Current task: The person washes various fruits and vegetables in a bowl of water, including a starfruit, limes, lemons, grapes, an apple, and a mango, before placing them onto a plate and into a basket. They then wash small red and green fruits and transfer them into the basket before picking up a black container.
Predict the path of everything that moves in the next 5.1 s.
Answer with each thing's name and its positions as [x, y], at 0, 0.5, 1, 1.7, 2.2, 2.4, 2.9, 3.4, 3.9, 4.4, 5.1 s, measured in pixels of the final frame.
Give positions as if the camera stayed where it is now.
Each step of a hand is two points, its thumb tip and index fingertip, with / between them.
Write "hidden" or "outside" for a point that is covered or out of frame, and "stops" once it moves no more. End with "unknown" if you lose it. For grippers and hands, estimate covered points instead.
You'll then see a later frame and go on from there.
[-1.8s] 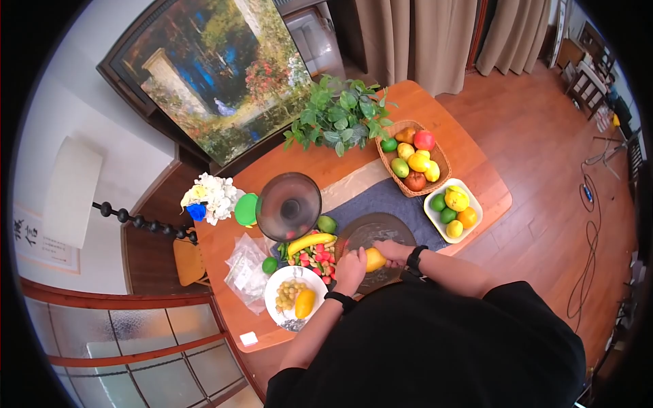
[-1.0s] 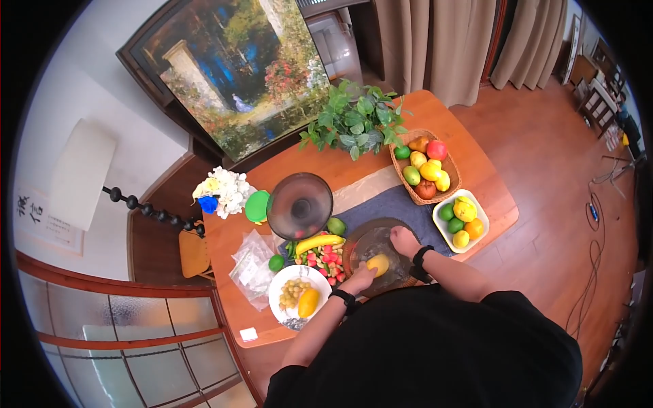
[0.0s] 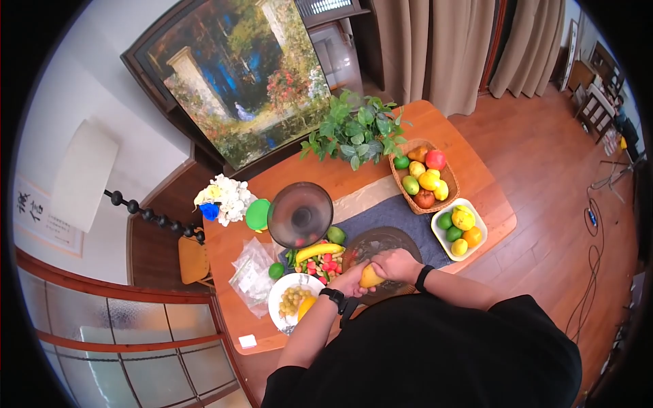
pale yellow mango: [372, 274] [383, 269] [376, 271] [284, 300] [284, 283] [290, 281] [288, 273] [291, 287] stops
dark green lime: [276, 270] [276, 270] [276, 270] [276, 270] [276, 270] [276, 270] [276, 270] [276, 270] [274, 264] [366, 276] [373, 272]
left hand: [368, 258]/[376, 276] [376, 259]/[368, 268] [365, 262]/[378, 276] [289, 310]/[276, 299] [287, 289]/[277, 277] [290, 286]/[282, 275] [292, 275]/[286, 269] [293, 276]/[288, 271] [280, 267]/[269, 260] [360, 266]/[366, 276] [367, 260]/[374, 271]
right hand: [374, 264]/[380, 264] [383, 256]/[385, 271] [382, 258]/[380, 256] [390, 253]/[387, 250] [393, 255]/[389, 252] [397, 253]/[393, 250] [405, 249]/[401, 245] [407, 251]/[403, 246] [411, 255]/[408, 252] [397, 251]/[395, 249] [392, 253]/[395, 252]

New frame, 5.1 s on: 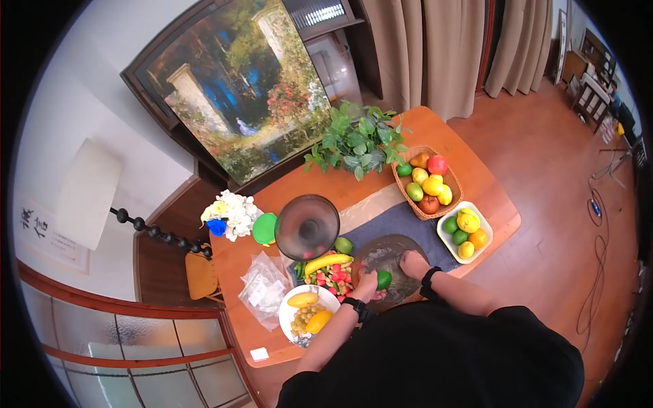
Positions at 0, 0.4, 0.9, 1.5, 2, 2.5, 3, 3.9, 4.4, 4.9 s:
left hand: [376, 269]/[383, 278] [377, 264]/[388, 275] [383, 264]/[381, 270] [390, 264]/[382, 266] [371, 267]/[377, 275] [372, 266]/[380, 274] [376, 272]/[374, 269] [333, 298]/[325, 290] [351, 248]/[351, 245] [349, 246]/[347, 242]
right hand: [400, 260]/[403, 259] [383, 266]/[385, 269] [387, 260]/[388, 270] [386, 264]/[384, 276] [396, 254]/[398, 254] [384, 288]/[377, 268] [377, 289]/[365, 261] [405, 262]/[399, 242] [424, 263]/[421, 243] [427, 270]/[424, 251]

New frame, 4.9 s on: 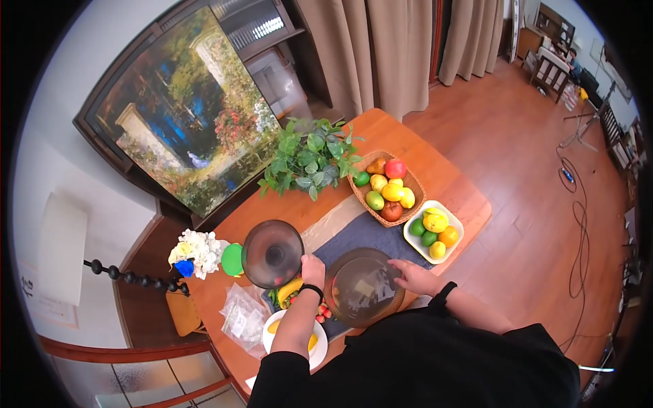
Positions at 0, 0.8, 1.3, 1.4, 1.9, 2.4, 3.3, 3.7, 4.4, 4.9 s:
olive-green oval fruit: hidden [324, 277] [351, 300] [356, 298] [353, 300] [355, 292] [356, 300] [366, 293] [359, 282] [353, 294]
left hand: [316, 266]/[314, 263] [329, 282]/[316, 271] [344, 286]/[352, 289] [348, 285]/[359, 288] [348, 284]/[355, 289] [349, 280]/[364, 288] [350, 288]/[359, 295] [358, 282]/[355, 283] [349, 281]/[357, 274] [346, 287]/[351, 291]
right hand: [397, 281]/[391, 262] [379, 288]/[374, 281] [354, 289]/[352, 293] [358, 289]/[358, 290] [357, 288]/[355, 293] [353, 288]/[353, 283] [357, 285]/[356, 291] [357, 278]/[361, 295] [359, 272]/[360, 287] [367, 271]/[368, 269]

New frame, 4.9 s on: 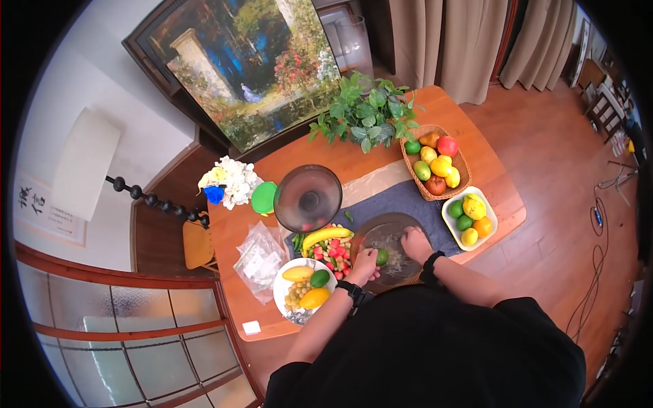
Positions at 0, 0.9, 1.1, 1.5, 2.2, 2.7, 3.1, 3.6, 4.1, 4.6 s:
olive-green oval fruit: [381, 257] [378, 254] [339, 258] [276, 285] stops
yellow banana: [325, 234] [325, 234] [325, 234] [325, 234] [325, 234] [325, 234] [331, 233] [347, 242] [381, 257] [389, 258]
left hand: [376, 248]/[379, 253] [377, 250]/[376, 249] [344, 264]/[332, 253] [282, 288]/[269, 284] [286, 288]/[274, 288] [288, 264]/[279, 256] [319, 245]/[309, 236] [335, 260]/[327, 257] [374, 265]/[367, 256] [373, 265]/[370, 258]
right hand: [400, 237]/[401, 236] [382, 263]/[376, 239] [391, 257]/[386, 236] [402, 256]/[396, 241] [397, 277]/[393, 271] [405, 262]/[402, 257] [414, 263]/[411, 257] [411, 250]/[409, 244] [391, 253]/[389, 255] [395, 249]/[391, 245]

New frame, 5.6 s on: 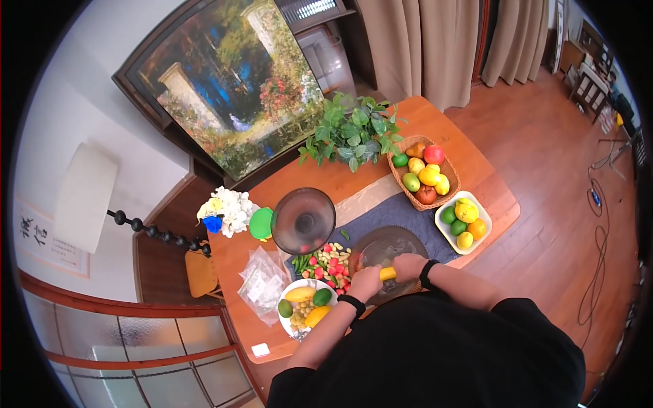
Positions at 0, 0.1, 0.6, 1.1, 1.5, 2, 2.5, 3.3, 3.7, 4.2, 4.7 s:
yellow banana: [388, 272] [389, 271] [377, 265] [380, 267] [380, 273] [380, 266] [376, 266] [316, 297] [300, 306] stops
left hand: [379, 280]/[378, 274] [378, 276]/[377, 272] [374, 274]/[375, 273] [373, 277]/[365, 272] [369, 273]/[367, 275] [364, 259]/[371, 265] [366, 268]/[367, 267] [313, 314]/[303, 305] [299, 323]/[288, 317] [294, 324]/[280, 318] [301, 295]/[290, 288]
right hand: [400, 277]/[402, 272] [401, 278]/[403, 274] [395, 263]/[393, 257] [394, 279]/[397, 278] [392, 243]/[396, 244] [386, 273]/[391, 270] [382, 262]/[391, 268] [370, 268]/[368, 266] [384, 258]/[381, 256] [413, 237]/[417, 228] [418, 243]/[422, 249]

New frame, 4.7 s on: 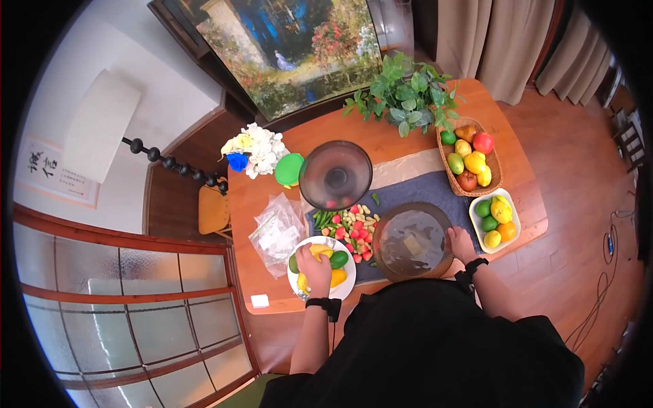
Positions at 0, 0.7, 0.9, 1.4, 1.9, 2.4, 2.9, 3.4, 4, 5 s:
smoky glass washing bowl: [413, 242] [420, 239] [423, 239] [425, 238] [425, 232] stops
handful of small red fruits: hidden hidden hidden hidden hidden hidden [339, 228] [344, 230] [343, 232] [404, 234]
handful of small red fruits: hidden hidden hidden hidden hidden hidden [353, 231] [349, 229] [353, 229] [431, 226]
left hand: [319, 255]/[309, 244] [334, 234]/[327, 224] [334, 233]/[327, 222] [330, 226]/[320, 215] [342, 225]/[330, 210] [344, 229]/[340, 216] [340, 233]/[340, 224] [345, 234]/[346, 225] [345, 235]/[345, 226] [404, 239]/[402, 225]
right hand: [450, 228]/[451, 235] [455, 221]/[454, 230] [458, 220]/[457, 228] [464, 220]/[466, 217] [366, 236]/[361, 225] [359, 231]/[357, 221] [357, 232]/[356, 221] [352, 235]/[353, 227] [350, 234]/[347, 228] [432, 226]/[425, 221]

